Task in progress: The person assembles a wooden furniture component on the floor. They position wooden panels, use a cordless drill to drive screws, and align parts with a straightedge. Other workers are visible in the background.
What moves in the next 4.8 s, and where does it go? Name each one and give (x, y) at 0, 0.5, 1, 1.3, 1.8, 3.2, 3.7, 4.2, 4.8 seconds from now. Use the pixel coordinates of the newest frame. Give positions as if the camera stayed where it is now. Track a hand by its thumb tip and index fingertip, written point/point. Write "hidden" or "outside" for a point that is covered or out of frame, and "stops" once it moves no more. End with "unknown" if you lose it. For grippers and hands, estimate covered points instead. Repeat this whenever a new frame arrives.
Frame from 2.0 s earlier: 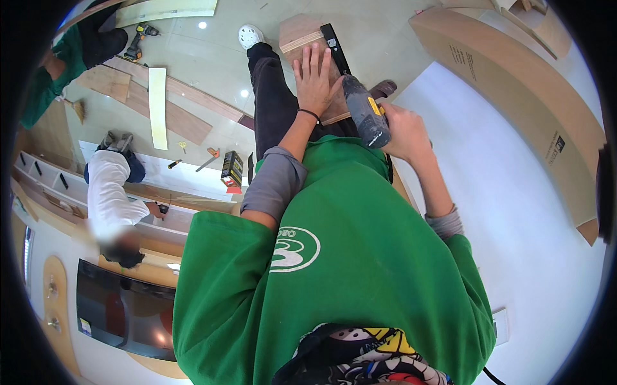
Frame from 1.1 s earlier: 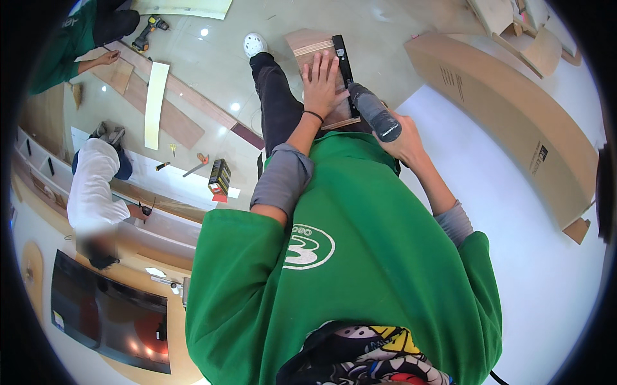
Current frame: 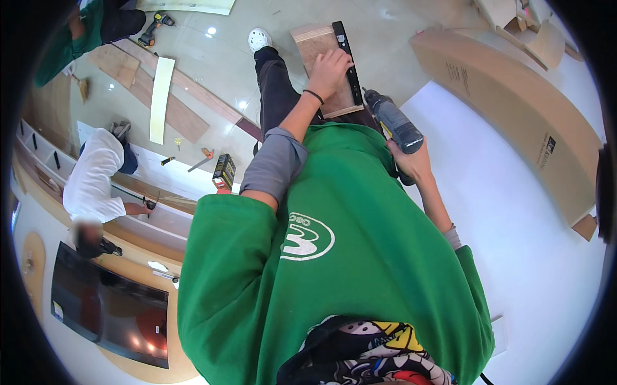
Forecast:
grey and yellow cordless drill: (395, 122) (381, 124) (376, 120) (379, 121) (381, 122) (404, 128) (401, 127) (398, 130) (365, 144)
black metal drawer slide rail: (350, 64) (349, 62) (352, 63) (352, 64) (351, 63) (343, 62) (344, 64) outside hidden
left hand: (351, 66)/(349, 62) (350, 69)/(349, 65) (351, 72)/(349, 67) (352, 74)/(352, 70) (351, 88)/(359, 83) (344, 57)/(343, 66) (347, 59)/(332, 61) outside unknown
right hand: (388, 144)/(392, 138) (378, 142)/(383, 130) (385, 137)/(389, 118) (383, 137)/(388, 123) (381, 140)/(385, 125) (396, 139)/(394, 141) (391, 139)/(389, 141) (390, 138)/(387, 143) (356, 151)/(360, 156)

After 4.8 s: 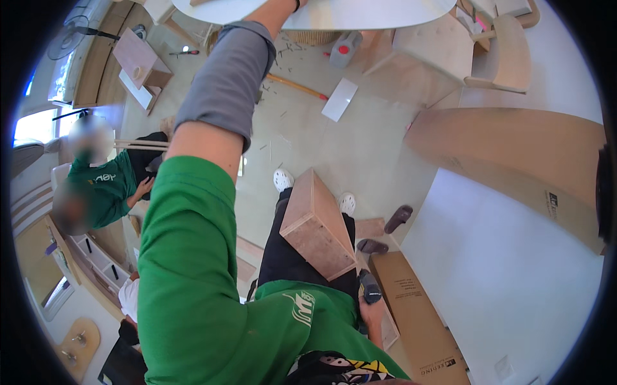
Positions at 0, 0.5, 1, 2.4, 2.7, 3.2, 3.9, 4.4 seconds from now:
grey and yellow cordless drill: (370, 287) (374, 285) (384, 267) (404, 239) (410, 248) (402, 249) (385, 257) (366, 265)
plywood drawer box: (317, 226) (317, 226) (317, 226) (305, 182) (322, 186) (332, 193) (334, 227) (320, 234)
left hand: outside outside (223, 97)/(219, 88) (270, 186)/(271, 181) (315, 204)/(314, 208) (347, 222)/(347, 226) (319, 263)/(325, 264) (310, 254)/(304, 254)
right hand: (361, 296)/(368, 297) (365, 296)/(370, 297) (380, 280)/(382, 284) (398, 250)/(398, 245) (405, 261)/(406, 254) (395, 258)/(397, 256) (379, 273)/(378, 268) (359, 282)/(359, 274)

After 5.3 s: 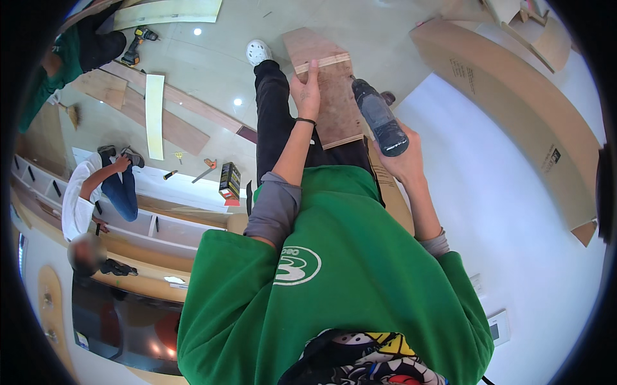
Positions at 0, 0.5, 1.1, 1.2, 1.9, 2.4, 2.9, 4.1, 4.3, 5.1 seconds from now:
grey and yellow cordless drill: (380, 119) (381, 119) (391, 113) (391, 114) (394, 121) (387, 163) (379, 164) (387, 121) (391, 115) (383, 170)
left hand: (313, 61)/(309, 62) (315, 62)/(310, 63) (317, 63)/(309, 66) (316, 69)/(299, 71) (352, 84)/(355, 75) (349, 83)/(354, 77) (346, 81)/(354, 77) (351, 83)/(356, 78) (351, 82)/(356, 76) (359, 105)/(354, 91)
right hand: (377, 140)/(384, 127) (405, 132)/(400, 108) (411, 128)/(407, 108) (410, 130)/(407, 111) (408, 140)/(409, 122) (387, 182)/(392, 168) (380, 181)/(385, 165) (395, 141)/(400, 124) (399, 135)/(401, 122) (381, 188)/(387, 174)

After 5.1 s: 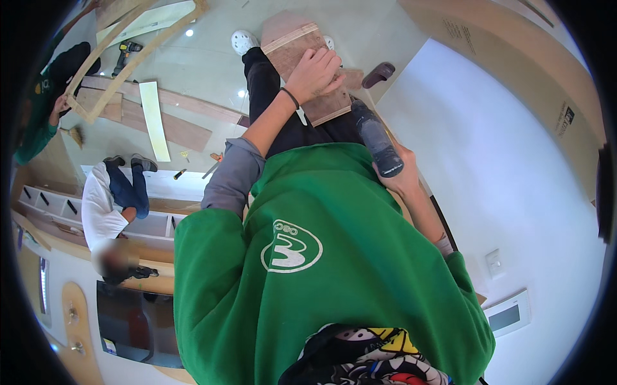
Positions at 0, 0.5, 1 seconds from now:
grey and yellow cordless drill: (377, 141) (366, 137) (364, 127)
right hand: (377, 160)/(382, 144) (367, 155)/(373, 138) (378, 145)/(384, 124)

